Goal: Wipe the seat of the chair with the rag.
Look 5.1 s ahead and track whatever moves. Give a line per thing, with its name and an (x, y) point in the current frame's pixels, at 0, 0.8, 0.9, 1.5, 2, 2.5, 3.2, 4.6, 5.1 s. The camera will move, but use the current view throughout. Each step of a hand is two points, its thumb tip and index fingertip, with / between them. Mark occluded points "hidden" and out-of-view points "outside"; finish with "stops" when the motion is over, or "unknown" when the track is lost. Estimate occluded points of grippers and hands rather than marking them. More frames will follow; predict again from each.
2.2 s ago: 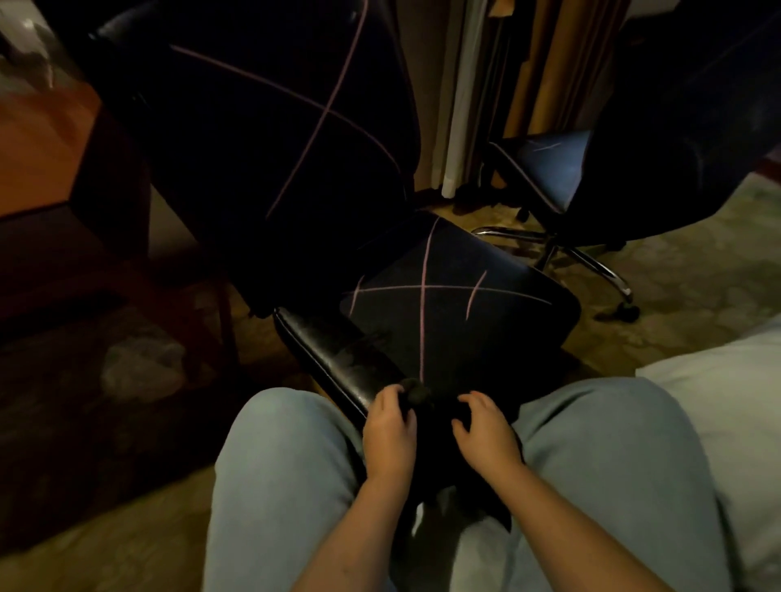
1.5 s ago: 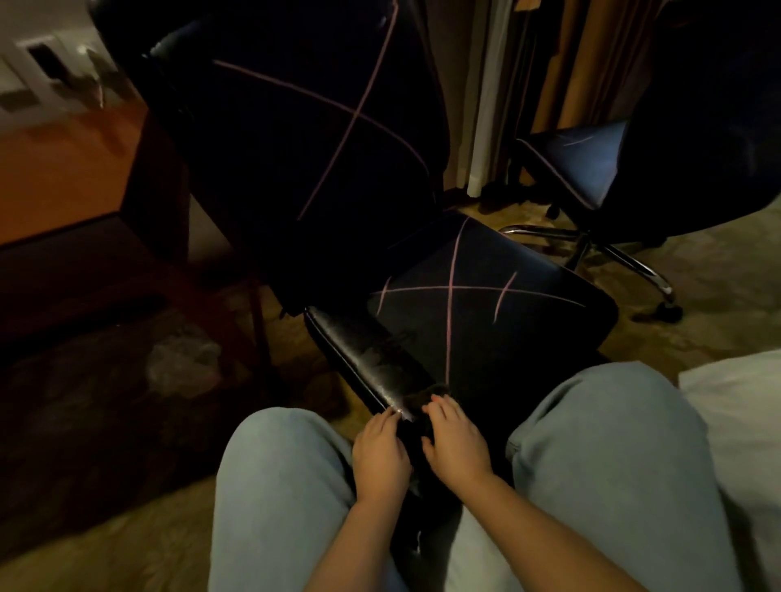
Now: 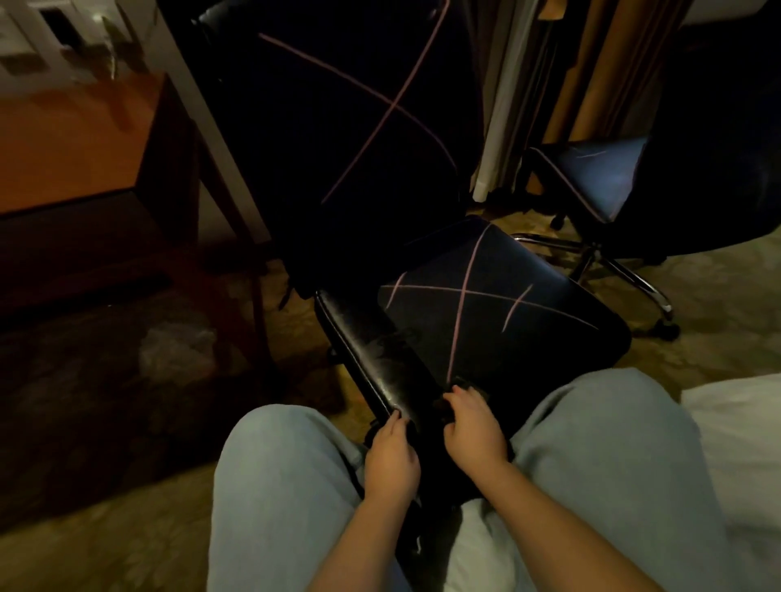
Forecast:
dark rag: (456, 391) (496, 381) (474, 382) (468, 382) (436, 392) (506, 372) (453, 384) (534, 374) (497, 386)
black swivel chair with pink X stitching: (421, 253) (425, 254) (426, 252) (427, 253) (428, 251) (433, 253) (441, 252) (456, 252) (456, 253)
left hand: (404, 437)/(405, 407) (406, 438)/(399, 403) (407, 438)/(398, 402) (408, 444)/(396, 402) (412, 440)/(390, 402) (408, 429)/(377, 398) (402, 429)/(386, 392) (411, 437)/(397, 398) (413, 441)/(400, 399)
right hand: (453, 416)/(445, 384) (494, 412)/(490, 374) (473, 413)/(463, 376) (485, 412)/(463, 380) (438, 416)/(418, 387) (511, 398)/(502, 368) (468, 411)/(441, 384) (550, 403)/(531, 368) (516, 410)/(484, 384)

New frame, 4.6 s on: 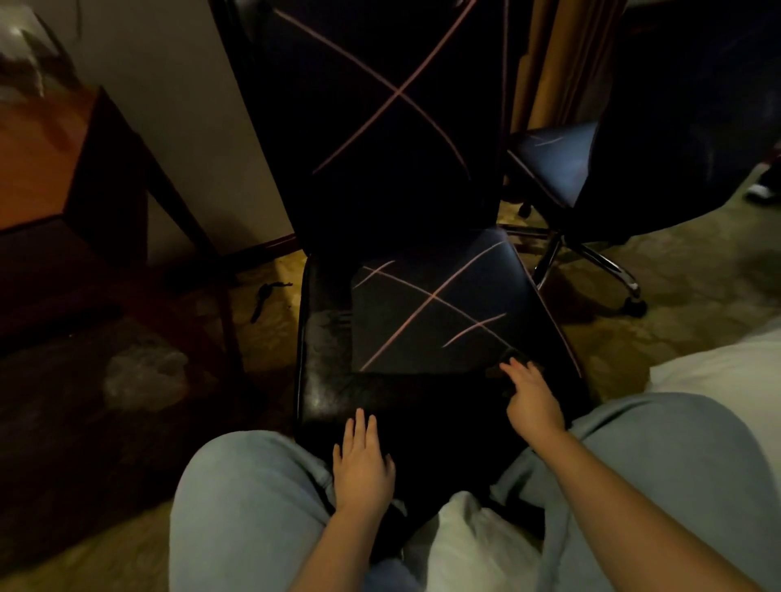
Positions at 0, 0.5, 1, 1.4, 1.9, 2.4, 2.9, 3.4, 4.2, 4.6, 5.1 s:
dark rag: (505, 369) (470, 384) (478, 374) (486, 374) (504, 365) (522, 365) (468, 371) (536, 368) (511, 374) (497, 370) (496, 376)
right hand: (523, 396)/(503, 362) (490, 407)/(457, 383) (465, 403)/(468, 371) (492, 399)/(477, 377) (500, 379)/(500, 357) (531, 383)/(522, 365) (465, 399)/(461, 366) (544, 396)/(540, 363) (523, 406)/(513, 372) (496, 402)/(494, 364) (513, 415)/(497, 375)

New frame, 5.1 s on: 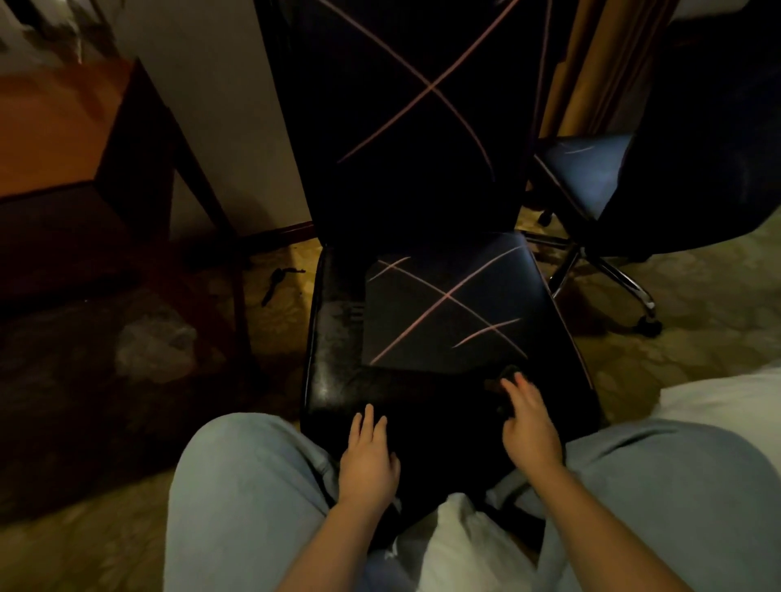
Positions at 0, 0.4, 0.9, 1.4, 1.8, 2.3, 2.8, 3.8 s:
dark rag: (504, 382) (507, 380) (487, 384) (497, 379) (476, 388) (492, 377) (458, 384) (474, 382)
left hand: (393, 444)/(383, 405) (392, 444)/(383, 406) (393, 443)/(384, 406) (391, 443)/(384, 408) (392, 445)/(385, 409) (402, 458)/(394, 415) (389, 441)/(388, 412) (373, 440)/(355, 405)
right hand: (518, 422)/(505, 381) (496, 413)/(508, 373) (505, 423)/(484, 384) (495, 411)/(498, 372) (496, 421)/(468, 388) (497, 406)/(490, 371) (475, 417)/(453, 377) (496, 416)/(471, 381)

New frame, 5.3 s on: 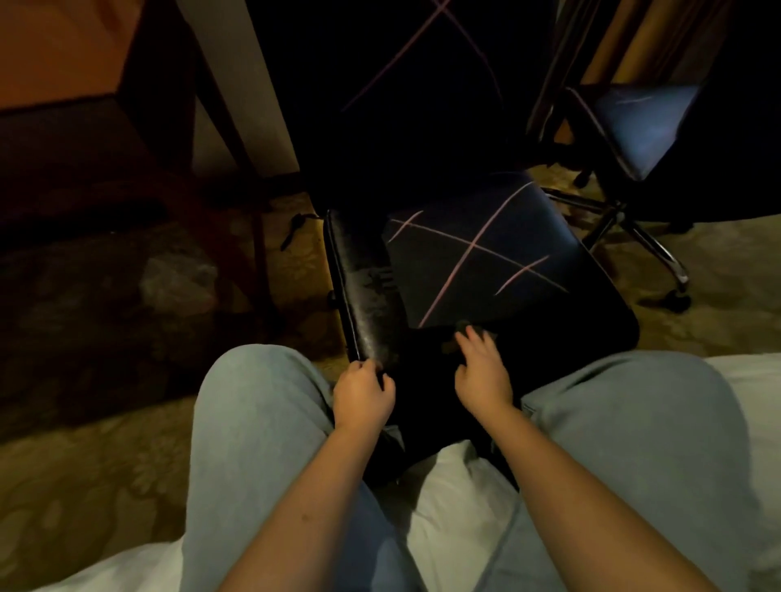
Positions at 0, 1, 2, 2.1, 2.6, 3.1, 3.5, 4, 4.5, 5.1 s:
dark rag: (464, 337) (433, 340) (431, 338) (441, 338) (505, 330) (490, 329) (512, 332) (454, 373) (460, 397) (453, 401)
left hand: (385, 370)/(379, 366) (390, 378)/(378, 351) (390, 377)/(379, 349) (391, 378)/(379, 350) (397, 396)/(377, 354) (397, 396)/(379, 352) (401, 399)/(378, 353) (395, 393)/(379, 354) (399, 421)/(393, 383) (396, 431)/(388, 392)
right hand: (466, 362)/(460, 328) (438, 367)/(429, 332) (440, 362)/(428, 330) (451, 360)/(435, 331) (494, 351)/(508, 322) (498, 357)/(489, 326) (514, 363)/(515, 322) (461, 396)/(457, 365) (465, 415)/(472, 390) (455, 414)/(465, 397)

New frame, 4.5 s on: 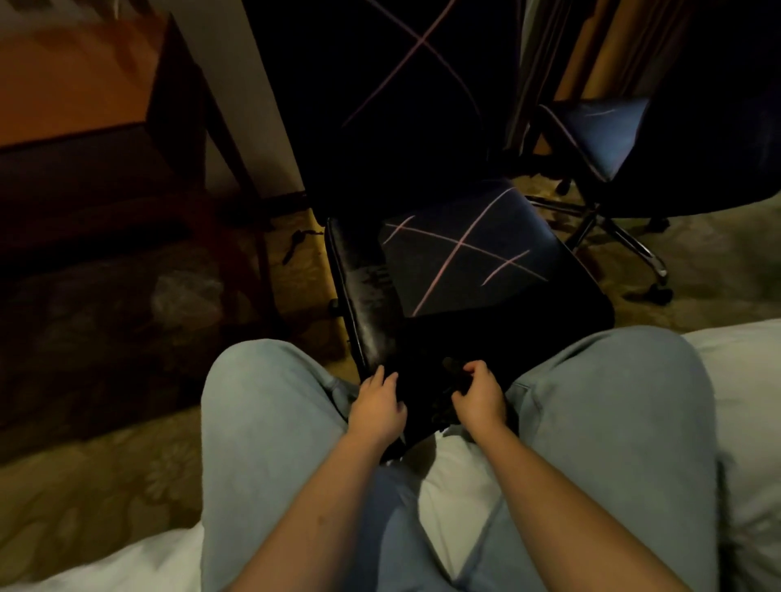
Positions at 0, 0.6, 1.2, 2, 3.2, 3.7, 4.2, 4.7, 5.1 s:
dark rag: (454, 376) (449, 381) (430, 386) (416, 395) (450, 381) (431, 380) (487, 369) (409, 386) (469, 369)
left hand: (400, 397)/(393, 365) (398, 408)/(389, 375) (394, 409)/(389, 379) (393, 411)/(388, 383) (396, 413)/(389, 382) (392, 412)/(388, 380) (392, 413)/(387, 381) (381, 404)/(369, 371) (386, 397)/(377, 366)
right hand: (460, 391)/(465, 369) (451, 392)/(459, 377) (432, 392)/(438, 380) (419, 400)/(423, 393) (460, 382)/(457, 371) (442, 384)/(438, 372) (494, 369)/(499, 361) (415, 394)/(411, 377) (478, 376)/(476, 360)

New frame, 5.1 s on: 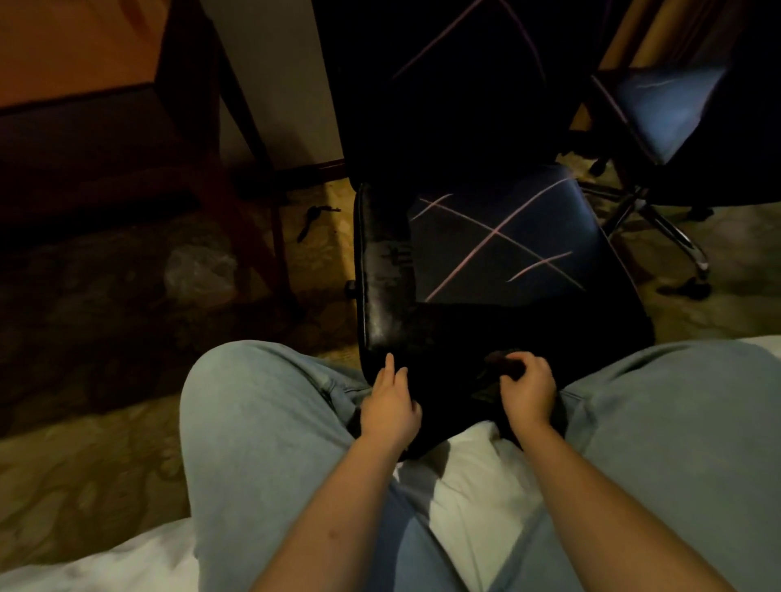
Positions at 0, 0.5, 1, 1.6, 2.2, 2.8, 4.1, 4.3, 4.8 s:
dark rag: (502, 370) (454, 377) (509, 372) (468, 376) (523, 373) (561, 373) (596, 373) (590, 375) (530, 395)
black swivel chair with pink X stitching: (480, 193) (481, 193) (481, 193) (483, 194) (485, 194) (489, 195) (495, 195) (501, 193) (514, 197)
left hand: (412, 396)/(403, 363) (418, 401)/(408, 361) (421, 391)/(401, 353) (420, 381)/(403, 349) (431, 383)/(410, 348) (417, 373)/(394, 340) (425, 381)/(417, 339) (423, 375)/(410, 336) (448, 396)/(444, 355)
right hand: (511, 378)/(509, 361) (465, 387)/(455, 368) (528, 378)/(520, 360) (483, 388)/(465, 367) (535, 378)/(528, 362) (577, 372)/(576, 360) (608, 373)/(616, 366) (596, 375)/(600, 374) (535, 403)/(534, 399)

